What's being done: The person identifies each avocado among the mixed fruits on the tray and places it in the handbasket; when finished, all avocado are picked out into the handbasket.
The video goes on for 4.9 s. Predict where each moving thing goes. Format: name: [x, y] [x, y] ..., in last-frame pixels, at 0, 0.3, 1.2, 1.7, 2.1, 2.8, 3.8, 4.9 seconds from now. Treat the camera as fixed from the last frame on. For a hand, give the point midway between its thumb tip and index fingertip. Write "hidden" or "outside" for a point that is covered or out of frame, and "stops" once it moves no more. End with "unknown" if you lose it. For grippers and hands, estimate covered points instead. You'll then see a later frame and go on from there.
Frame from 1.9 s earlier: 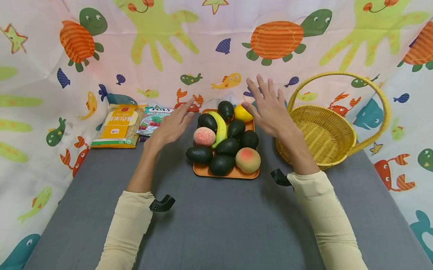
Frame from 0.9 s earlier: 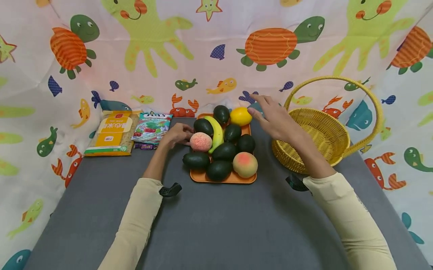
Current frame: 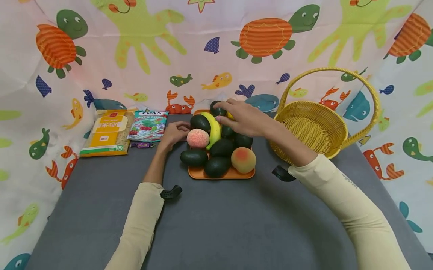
dark green avocado: [194, 158] [194, 158] [194, 158] [194, 158] [191, 157] [190, 156] [190, 151] [236, 101]
right hand: [216, 115] [200, 124] [190, 152] [186, 158] [187, 160] [186, 161] [186, 149] [235, 98]

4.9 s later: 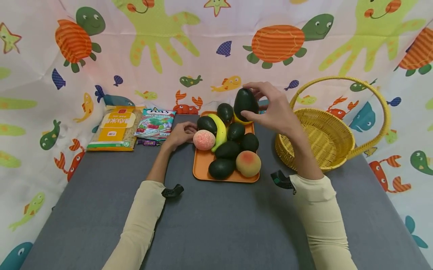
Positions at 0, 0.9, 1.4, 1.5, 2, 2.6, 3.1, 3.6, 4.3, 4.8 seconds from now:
dark green avocado: [246, 104] [306, 113] [312, 123] [312, 124] [305, 122] stops
right hand: [245, 102] [301, 111] [308, 119] [308, 120] [308, 122] [308, 121] [306, 117] [294, 103] [252, 96] [227, 118]

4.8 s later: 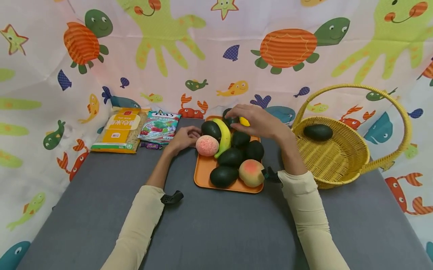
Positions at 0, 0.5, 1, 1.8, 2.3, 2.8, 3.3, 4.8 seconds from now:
dark green avocado: [223, 176] [223, 176] [222, 177] [218, 175] [221, 169] [226, 159] [238, 147] [304, 121]
right hand: [230, 124] [219, 168] [216, 177] [216, 179] [220, 172] [225, 163] [237, 150] [303, 121]

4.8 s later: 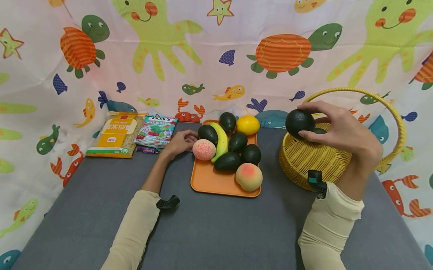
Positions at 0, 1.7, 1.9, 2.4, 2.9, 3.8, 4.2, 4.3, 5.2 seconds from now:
dark green avocado: [300, 124] hidden [332, 149] [328, 151] stops

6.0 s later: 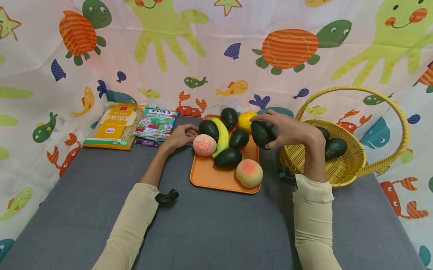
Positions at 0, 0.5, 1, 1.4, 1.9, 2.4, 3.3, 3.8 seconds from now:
dark green avocado: [263, 134] [282, 130] [312, 133] [311, 139] [306, 144] stops
right hand: [259, 135] [277, 130] [308, 132] [309, 139] [315, 143] [313, 141] [302, 136] [287, 136]

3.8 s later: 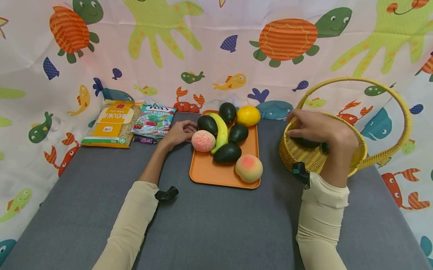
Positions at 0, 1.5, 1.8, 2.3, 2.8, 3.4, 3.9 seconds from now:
dark green avocado: [227, 153] [227, 153] [225, 155] [225, 157] [225, 154] [226, 148] [240, 141]
right hand: [286, 130] [222, 155] [221, 157] [221, 160] [220, 158] [221, 153] [235, 144]

